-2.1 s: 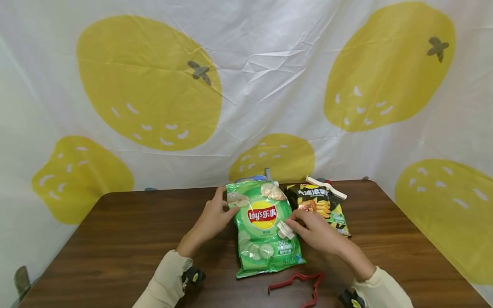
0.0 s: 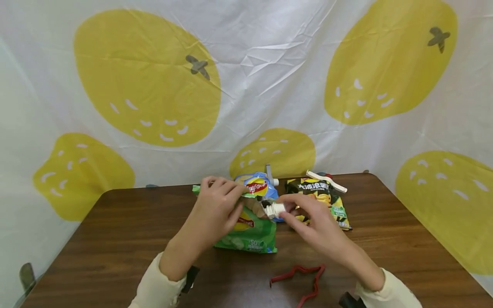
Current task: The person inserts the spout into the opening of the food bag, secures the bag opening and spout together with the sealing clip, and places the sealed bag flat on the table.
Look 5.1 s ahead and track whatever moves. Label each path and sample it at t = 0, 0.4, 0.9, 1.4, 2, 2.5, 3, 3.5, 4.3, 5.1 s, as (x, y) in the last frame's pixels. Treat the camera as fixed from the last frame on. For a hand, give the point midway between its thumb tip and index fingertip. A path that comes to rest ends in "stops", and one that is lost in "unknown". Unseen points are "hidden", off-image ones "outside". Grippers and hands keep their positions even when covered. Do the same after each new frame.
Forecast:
green Lay's chip bag: (243, 222) (240, 225) (239, 223) (242, 228) (244, 229) (245, 228) (250, 238) (249, 239) (235, 234) (235, 231)
white plastic spout: (275, 210) (270, 215) (272, 215) (274, 216) (277, 219) (276, 218) (280, 214) (277, 212) (264, 208) (261, 206)
left hand: (250, 196) (263, 207) (266, 209) (267, 209) (265, 208) (264, 204) (272, 214) (273, 212) (263, 207) (259, 203)
right hand: (279, 205) (274, 209) (271, 209) (270, 212) (274, 217) (272, 214) (275, 212) (277, 207) (313, 252) (314, 286)

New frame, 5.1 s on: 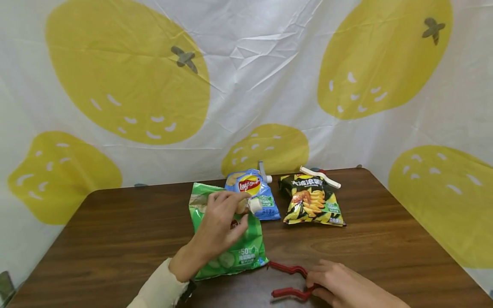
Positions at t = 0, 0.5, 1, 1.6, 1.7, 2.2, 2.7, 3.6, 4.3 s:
green Lay's chip bag: (226, 233) (228, 233) (231, 236) (233, 239) (234, 238) (238, 240) (238, 244) (238, 250) (235, 252)
white plastic spout: (254, 205) (254, 206) (255, 205) (258, 209) (260, 210) (265, 216) (264, 214) (265, 218) (262, 219)
red sealing clip: (294, 281) (289, 240) (256, 216) (252, 213) (253, 213) (254, 213) (254, 211) (254, 213) (253, 215)
right hand: (309, 285) (296, 251) (266, 227) (263, 221) (263, 218) (261, 209) (260, 209) (258, 216) (261, 214)

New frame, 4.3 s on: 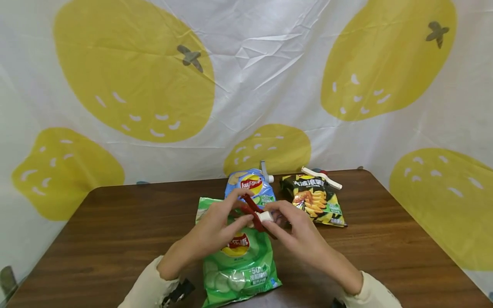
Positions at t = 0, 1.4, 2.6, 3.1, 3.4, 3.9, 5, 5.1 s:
left hand: (257, 203) (260, 211) (255, 214) (259, 220) (256, 209) (237, 205) (260, 212) (258, 211)

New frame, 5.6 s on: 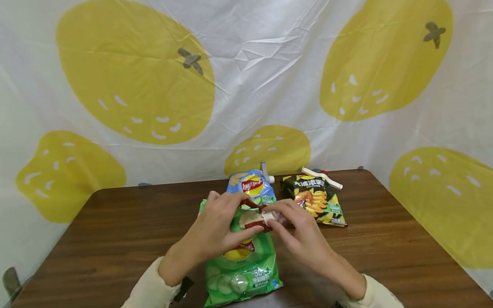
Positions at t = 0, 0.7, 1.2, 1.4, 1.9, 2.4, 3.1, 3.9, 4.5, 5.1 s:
white plastic spout: (270, 218) (266, 225) (266, 224) (267, 224) (270, 223) (272, 225) (272, 221) (269, 224) (266, 226) (278, 223)
right hand: (267, 213) (265, 218) (266, 217) (266, 218) (269, 218) (264, 219) (272, 217) (268, 221) (265, 221) (272, 224)

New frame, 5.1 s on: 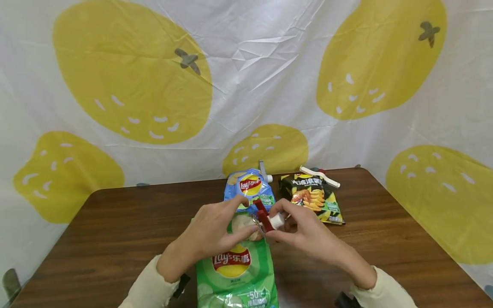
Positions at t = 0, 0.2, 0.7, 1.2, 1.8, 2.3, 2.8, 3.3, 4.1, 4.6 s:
green Lay's chip bag: (234, 263) (234, 263) (234, 263) (234, 263) (232, 264) (232, 264) (234, 264) (241, 257) (242, 256) (234, 248)
white plastic spout: (276, 222) (292, 219) (289, 239) (279, 212) (265, 226) (266, 226) (269, 226) (271, 224) (267, 220) (252, 204)
red sealing clip: (263, 218) (279, 215) (279, 241) (286, 246) stops
left hand: (255, 214) (249, 213) (248, 216) (248, 214) (249, 215) (248, 214) (249, 206) (266, 223) (265, 218) (256, 201)
right hand: (270, 222) (285, 222) (287, 236) (281, 209) (265, 223) (266, 219) (265, 224) (268, 222) (269, 213) (288, 221)

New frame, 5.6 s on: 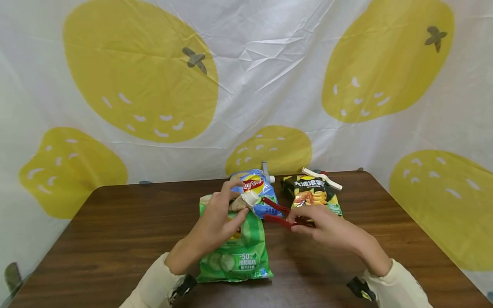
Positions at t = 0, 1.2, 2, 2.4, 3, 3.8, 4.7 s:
green Lay's chip bag: (233, 241) (246, 256) (246, 254) (243, 252) (249, 249) (245, 256) (244, 261)
white plastic spout: (250, 199) (271, 219) (273, 216) (272, 216) (276, 215) (277, 224) (276, 228)
red sealing clip: (281, 215) (269, 223) (265, 212) (262, 213) (267, 213) (262, 220) (254, 224)
left hand: (249, 196) (266, 211) (262, 201) (257, 216) (262, 215) (266, 218) (265, 221)
right hand: (290, 225) (269, 215) (268, 213) (267, 212) (271, 212) (265, 219) (265, 223)

